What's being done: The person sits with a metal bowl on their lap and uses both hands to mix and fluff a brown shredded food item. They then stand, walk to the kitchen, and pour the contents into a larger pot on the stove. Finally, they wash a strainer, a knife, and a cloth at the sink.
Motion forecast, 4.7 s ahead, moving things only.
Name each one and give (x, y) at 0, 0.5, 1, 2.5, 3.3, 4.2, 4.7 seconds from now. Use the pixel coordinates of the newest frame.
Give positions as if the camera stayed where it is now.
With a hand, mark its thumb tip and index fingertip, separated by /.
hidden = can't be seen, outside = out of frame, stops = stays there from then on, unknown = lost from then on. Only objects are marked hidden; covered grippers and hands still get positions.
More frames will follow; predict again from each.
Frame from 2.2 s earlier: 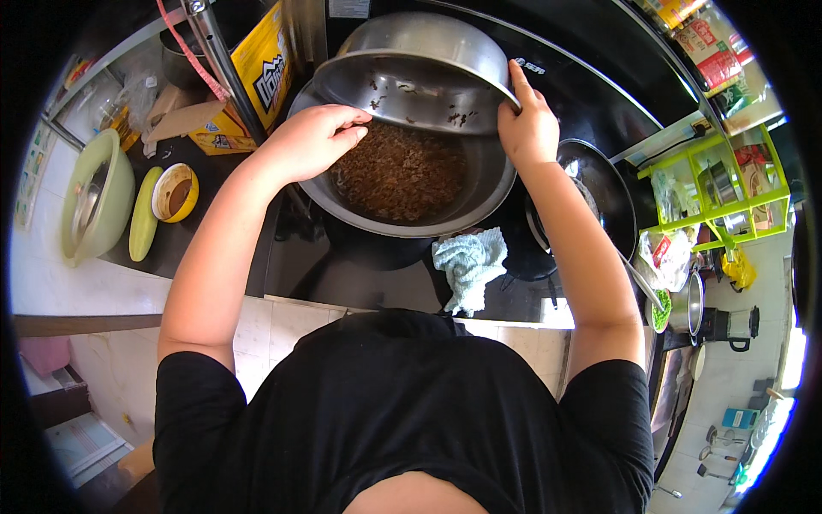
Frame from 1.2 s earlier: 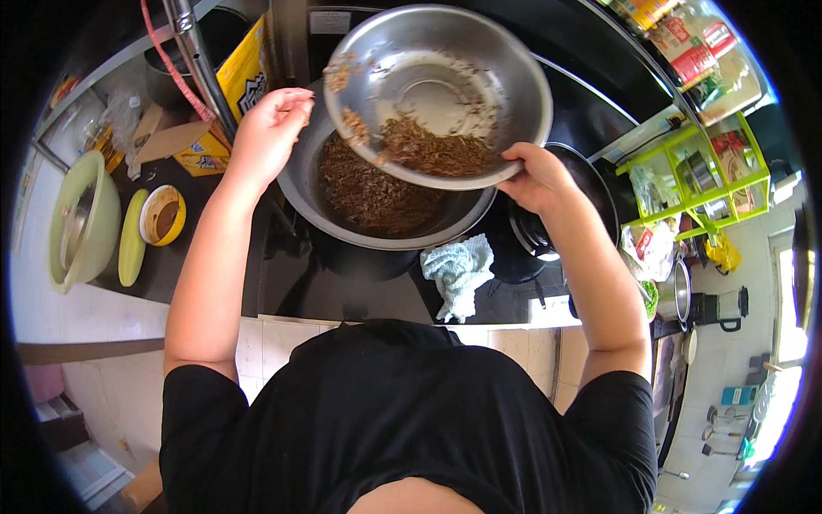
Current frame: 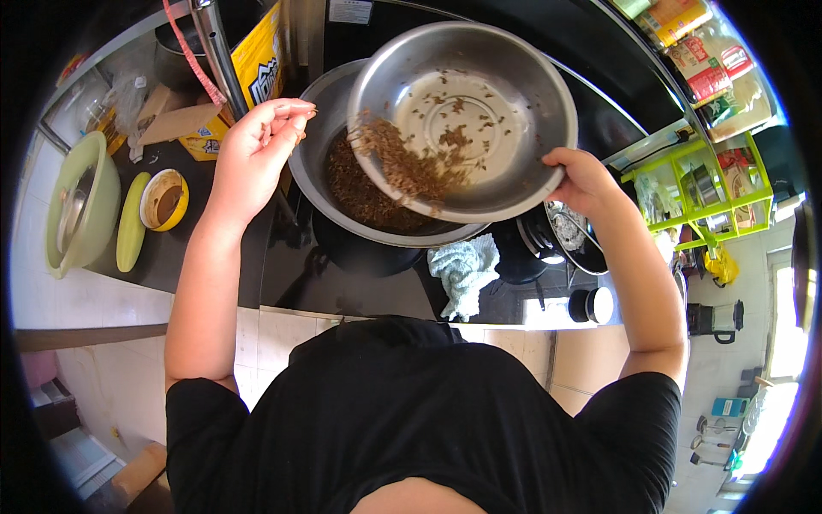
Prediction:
stainless steel mixing bowl: (462, 122) (464, 87) (447, 73) (449, 68) (485, 49) (475, 41) (452, 34)
left hand: (299, 120)/(311, 107) (333, 125)/(340, 115) (387, 145)/(385, 115) (395, 47)/(417, 10) (441, 84)/(440, 46) (450, 146)/(454, 108) (460, 184)/(461, 143)
right hand: (546, 157)/(539, 155) (554, 124)/(562, 83) (566, 127)/(576, 79) (537, 114)/(526, 98) (559, 113)/(554, 95) (563, 121)/(568, 99) (556, 117)/(576, 85)

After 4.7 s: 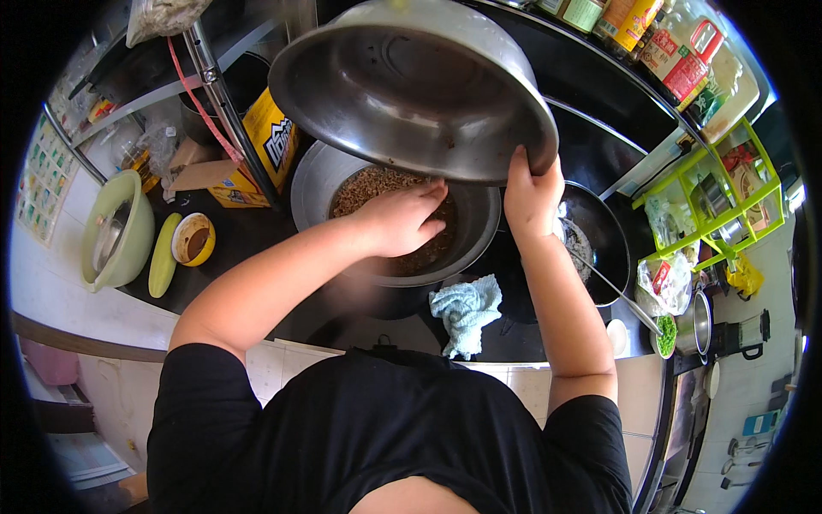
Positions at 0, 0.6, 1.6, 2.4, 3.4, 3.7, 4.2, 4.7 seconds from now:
stainless steel mixing bowl: (415, 90) (452, 86) (415, 130) (459, 109) (473, 92) (476, 103) (507, 126) (485, 115)
left hand: (440, 226)/(442, 188) (410, 175)/(390, 183) (476, 161)/(470, 101) (438, 168)/(426, 124) (506, 171)/(523, 134) (499, 190)/(510, 156) (495, 213)/(490, 182) (481, 174)/(476, 127)
right hand: (520, 151)/(536, 115) (532, 156)/(535, 147) (488, 213)/(471, 215) (511, 190)/(498, 186) (511, 189)/(492, 187) (510, 197)/(505, 185) (539, 211)/(531, 201) (529, 207)/(522, 195)

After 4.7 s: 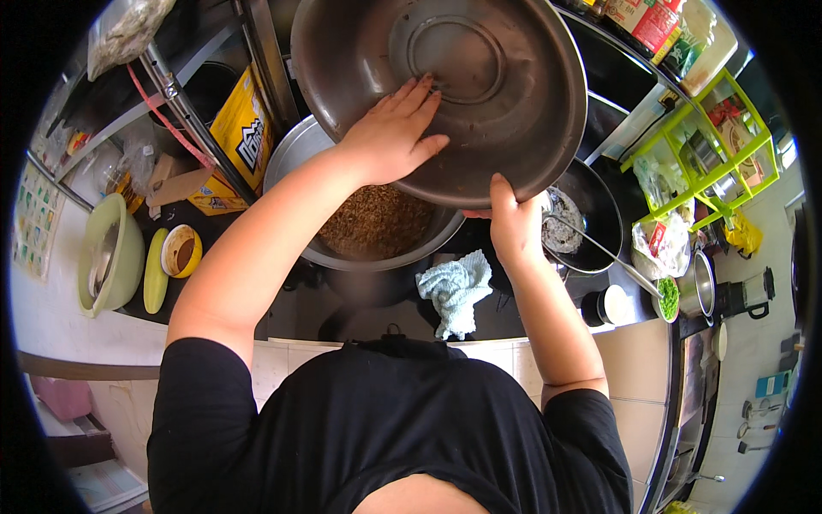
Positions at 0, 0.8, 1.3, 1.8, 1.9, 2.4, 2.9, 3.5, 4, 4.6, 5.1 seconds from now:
stainless steel mixing bowl: (439, 87) (419, 79) (427, 73) (431, 74) (428, 73) (466, 68) (415, 66) (485, 86) (516, 106) (591, 209) (597, 294)
left hand: (443, 147)/(435, 102) (434, 183)/(433, 148) (422, 176)/(427, 157) (415, 178)/(421, 149) (419, 174)/(423, 149) (399, 195)/(399, 180) (461, 184)/(449, 126) (361, 183)/(363, 170) (359, 201)/(377, 157) (346, 126)/(374, 151) (379, 150)/(356, 136)
right hand: (497, 174)/(490, 164) (484, 162)/(482, 152) (495, 157)/(495, 148) (500, 158)/(507, 145) (501, 156)/(508, 142) (515, 153)/(521, 138) (483, 156)/(491, 141) (519, 161)/(519, 148) (542, 195)/(544, 185) (577, 309)/(568, 297) (572, 384)/(569, 368)

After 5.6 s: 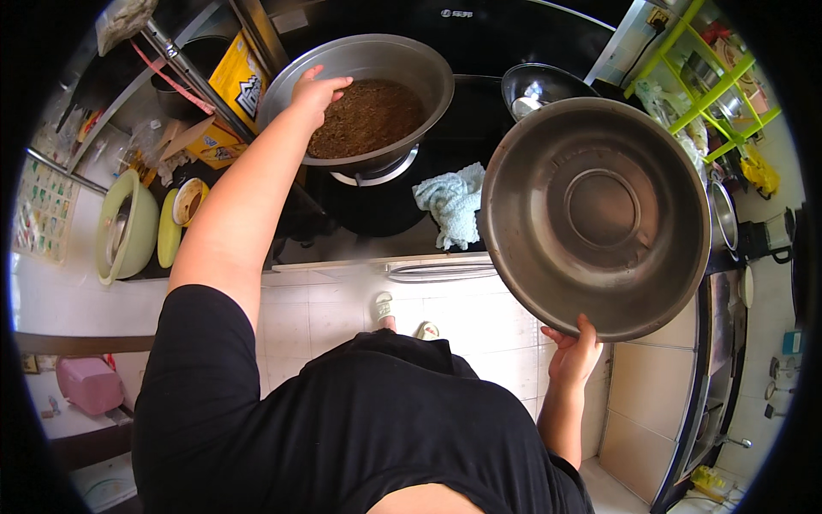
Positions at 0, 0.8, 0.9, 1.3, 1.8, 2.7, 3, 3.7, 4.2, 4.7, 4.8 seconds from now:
stainless steel mixing bowl: (596, 218) (351, 273) (314, 269) (250, 231) (252, 201) (252, 201) hidden hidden hidden hidden hidden
left hand: (349, 86)/(321, 66) (179, 219)/(209, 191) (161, 240)/(190, 212) (149, 273)/(172, 252) (235, 243)/(265, 245) (631, 353)/(634, 373) (686, 383)/(684, 398) (720, 426)/(717, 437) (729, 409)/(723, 418) (727, 421)/(721, 424) (727, 424)/(722, 426)
right hand: (584, 318)/(579, 304) (426, 322)/(426, 326) (382, 310)/(384, 317) (291, 262)/(293, 271) (367, 304)/(369, 305) (585, 464)/(580, 462) (619, 480)/(616, 477) (668, 484)/(666, 481) (726, 443)/(728, 440) (722, 438)/(723, 436) (725, 435)/(724, 430)

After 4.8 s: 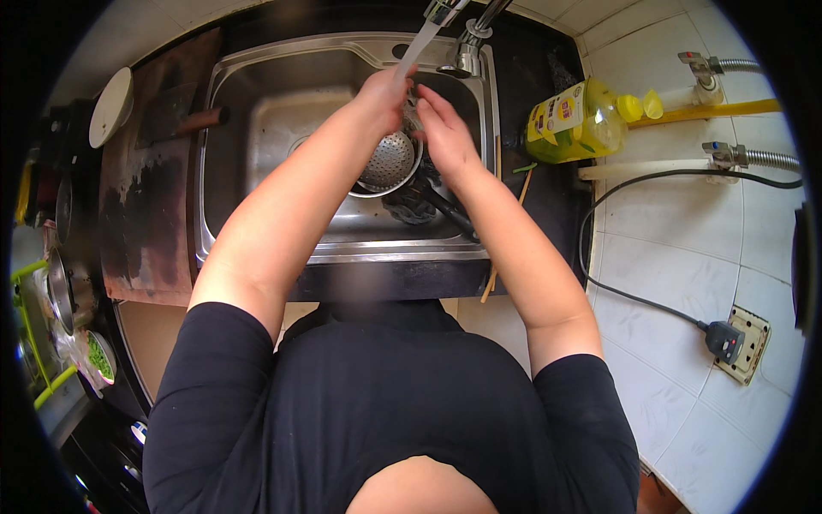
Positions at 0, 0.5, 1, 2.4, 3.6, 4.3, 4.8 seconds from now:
perforated metal strainer ladle: (384, 161) (384, 161) (360, 170) (308, 177) (334, 161) (140, 179) (110, 188)
small steel saucepan with black handle: (384, 161) (384, 161) (384, 161) (384, 161) (384, 161) (384, 161) (366, 162)
left hand: (408, 66)/(418, 74) (372, 78)/(386, 91) (300, 225)/(292, 228) (251, 287)/(283, 255) (286, 315)/(286, 249) (190, 322)/(160, 285) (160, 267)/(139, 248)
right hand: (424, 99)/(419, 88) (373, 70)/(354, 83) (418, 185)/(428, 169) (370, 138)/(372, 142) (391, 119)/(394, 113) (434, 176)/(448, 156) (417, 228)/(425, 235)

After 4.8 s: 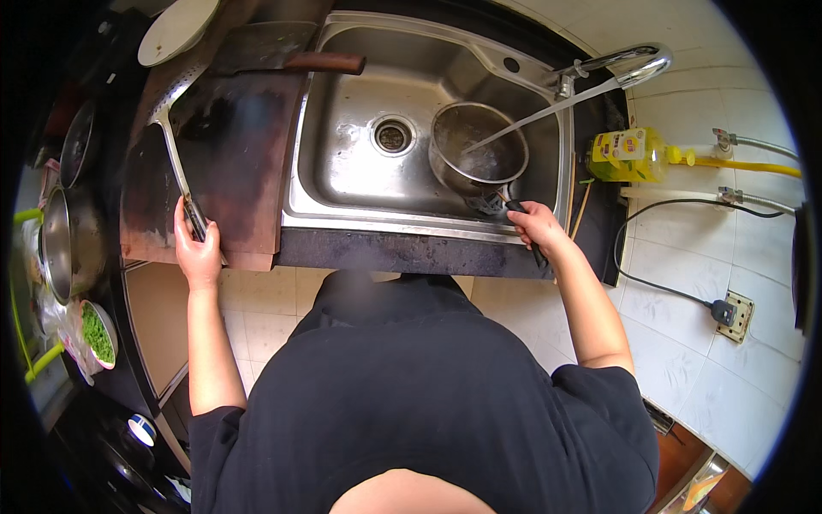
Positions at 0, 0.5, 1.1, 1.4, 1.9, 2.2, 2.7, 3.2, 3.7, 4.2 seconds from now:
small steel saucepan with black handle: (478, 149) (428, 148) (458, 134) (457, 129) (477, 119) (488, 112) stops
dark gray dishcloth: (488, 203) (488, 203) (488, 203) (488, 203) (468, 186) (490, 143) (516, 109) (504, 105) (517, 138) (478, 131)
left hand: (212, 224)/(186, 198) (218, 212)/(183, 193) (299, 203)/(281, 172) (422, 177)/(428, 186) (409, 172)/(407, 171) (414, 165)/(398, 153) (497, 105)/(490, 88) (499, 88)/(506, 94) (493, 147)/(506, 136) (467, 99)/(467, 97)
right hand: (508, 214)/(514, 221) (480, 203)/(470, 214) (476, 210)/(477, 221) (418, 208)/(413, 210) (463, 201)/(466, 199) (502, 114)/(494, 110) (521, 101)/(519, 95) (507, 126)/(502, 122) (517, 122)/(507, 115) (478, 140)/(476, 130)

